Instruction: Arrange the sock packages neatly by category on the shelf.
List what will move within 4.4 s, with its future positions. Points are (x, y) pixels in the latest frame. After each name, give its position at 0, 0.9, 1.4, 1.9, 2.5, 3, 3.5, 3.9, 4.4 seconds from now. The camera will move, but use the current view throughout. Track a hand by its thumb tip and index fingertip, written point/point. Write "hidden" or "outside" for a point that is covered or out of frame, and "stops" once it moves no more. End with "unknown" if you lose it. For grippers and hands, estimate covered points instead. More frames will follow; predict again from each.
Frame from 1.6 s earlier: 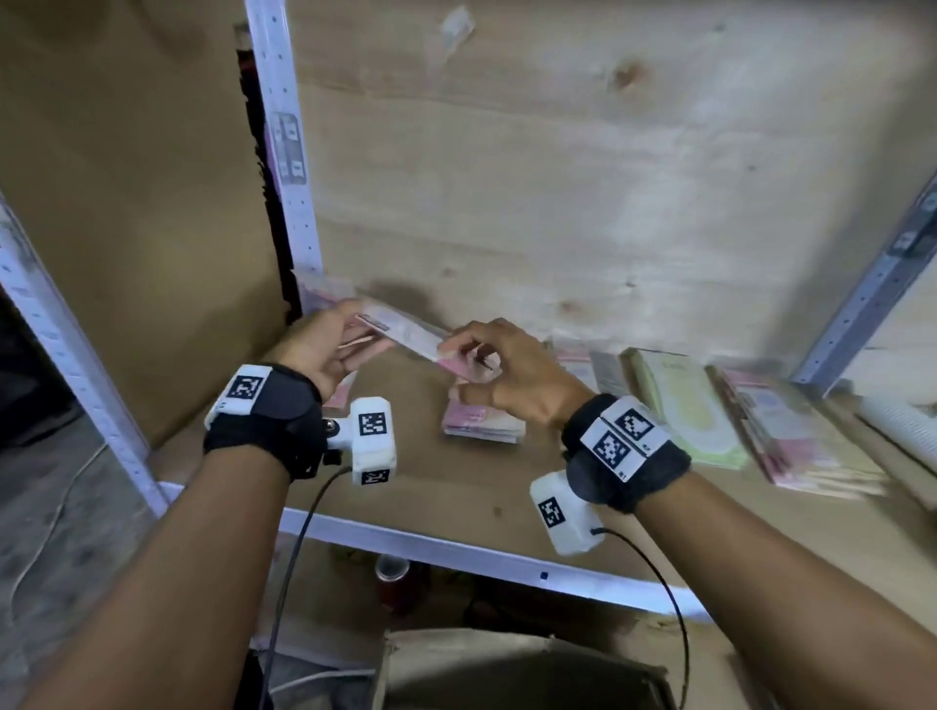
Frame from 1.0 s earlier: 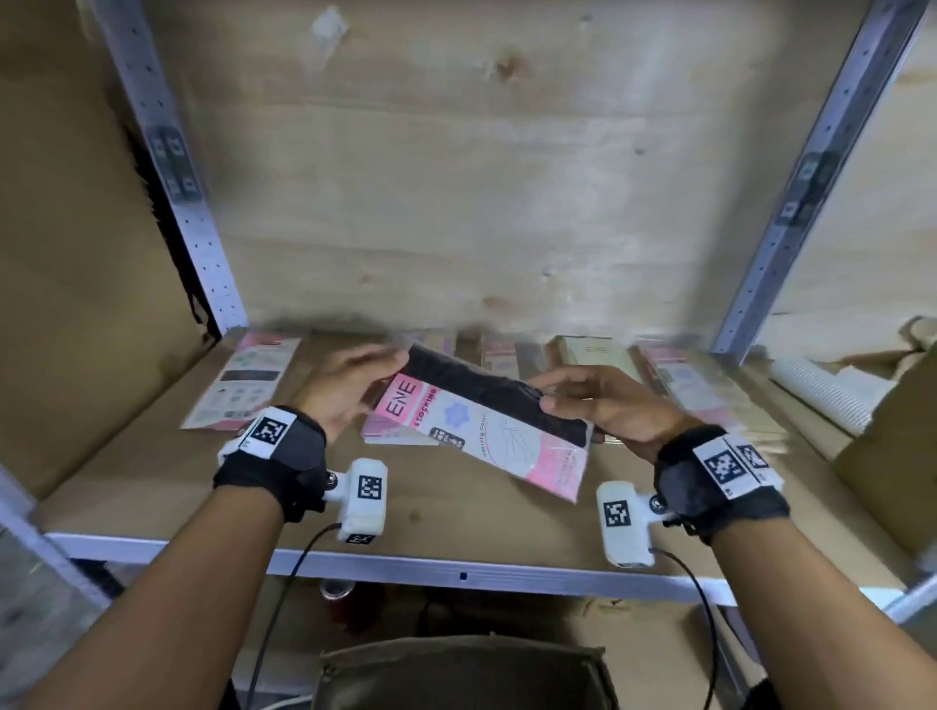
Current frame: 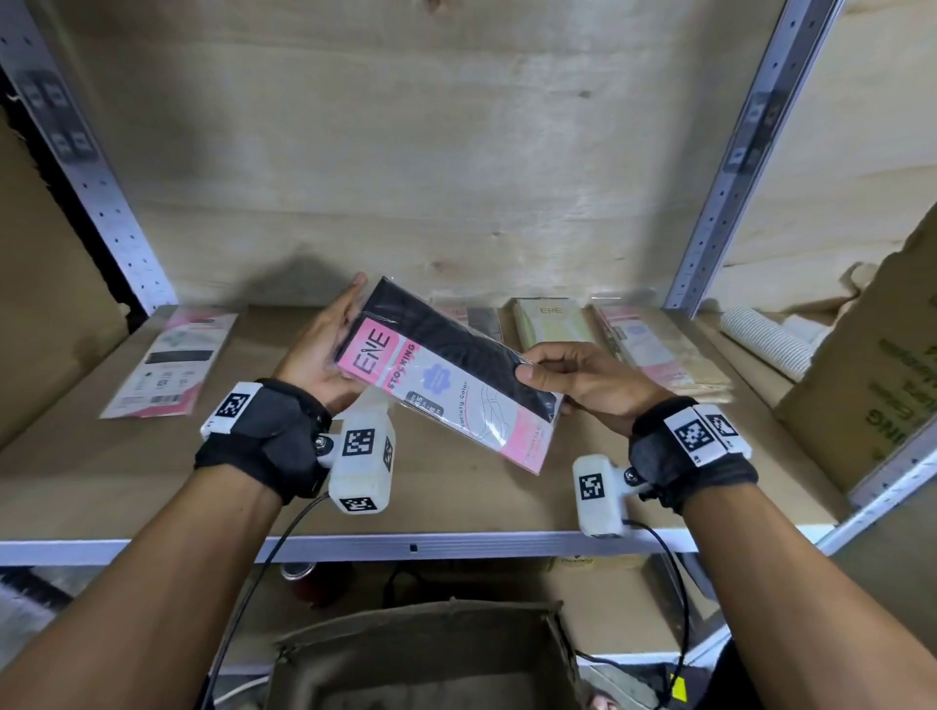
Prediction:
black stocking package with pink label: (449, 373) (435, 381) (432, 323) (449, 338) (470, 285) (468, 332) (467, 346) (473, 321) (473, 321)
left hand: (367, 282)/(388, 314) (334, 269)/(366, 298) (445, 345)/(446, 339) (431, 376)/(445, 365) (443, 345)/(439, 325) (440, 373)/(428, 358) (442, 380)/(432, 372) (445, 374)/(427, 363) (207, 328)/(210, 334)
right hand: (519, 370)/(515, 380) (502, 377)/(498, 384) (475, 347)/(482, 350) (477, 378)/(475, 374) (504, 335)/(512, 335) (489, 355)/(509, 343) (489, 369)/(505, 352) (489, 368)/(506, 352) (332, 320)/(331, 325)

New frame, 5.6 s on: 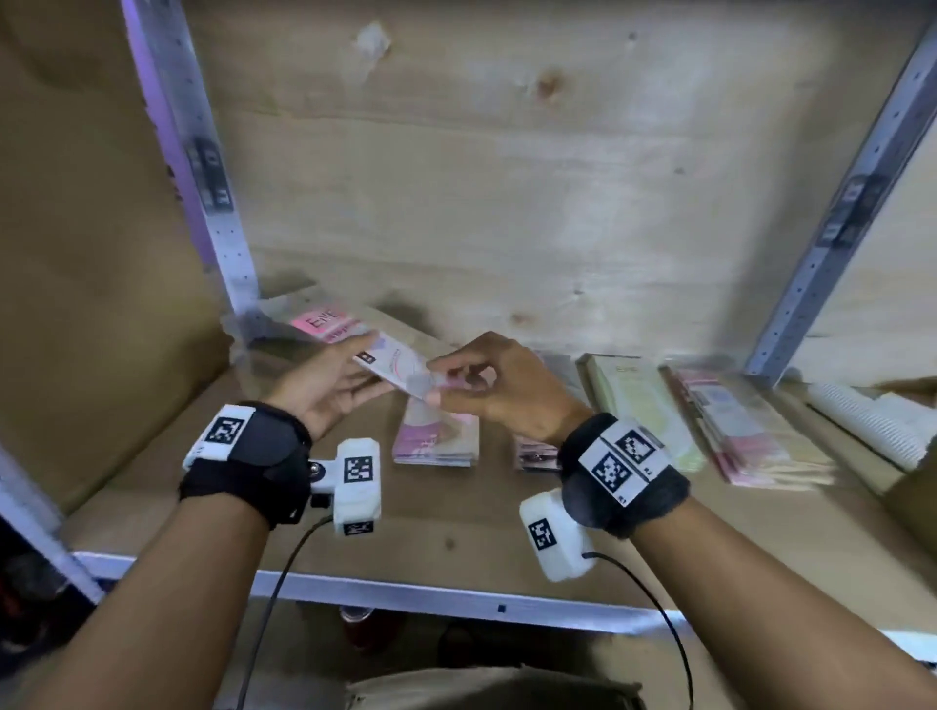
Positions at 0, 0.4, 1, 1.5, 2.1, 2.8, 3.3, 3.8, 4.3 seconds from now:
beige stocking package with pink label: (381, 348) (521, 414) (580, 444) (573, 437) (555, 422) (573, 370) (566, 376) (531, 435) (567, 419)
left hand: (385, 335)/(386, 339) (477, 372)/(478, 368) (500, 359)/(490, 388) (498, 339)/(511, 356) (487, 329)/(498, 342) (544, 363)/(550, 402) (525, 372)/(546, 408) (448, 321)/(453, 349) (476, 316)/(507, 358)
right hand: (436, 396)/(435, 369) (571, 413)/(566, 408) (638, 442)/(628, 431) (633, 439)/(625, 436) (612, 432)/(603, 433) (586, 398)/(605, 396) (595, 402)/(588, 403) (587, 454)/(577, 449) (621, 441)/(617, 441)

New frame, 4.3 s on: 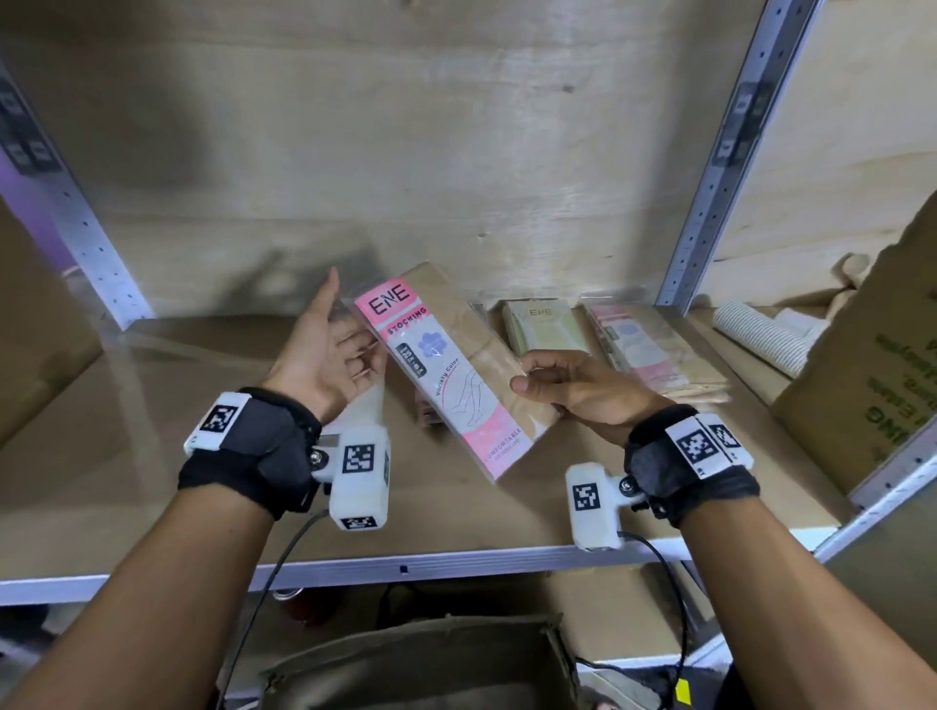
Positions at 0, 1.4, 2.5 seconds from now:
beige stocking package with pink label: (457, 369) (663, 336) (659, 345)
left hand: (344, 267)/(387, 311) (655, 370)/(653, 355) (635, 364)/(622, 356)
right hand: (514, 386)/(513, 386) (710, 362)/(713, 347) (699, 366)/(693, 366)

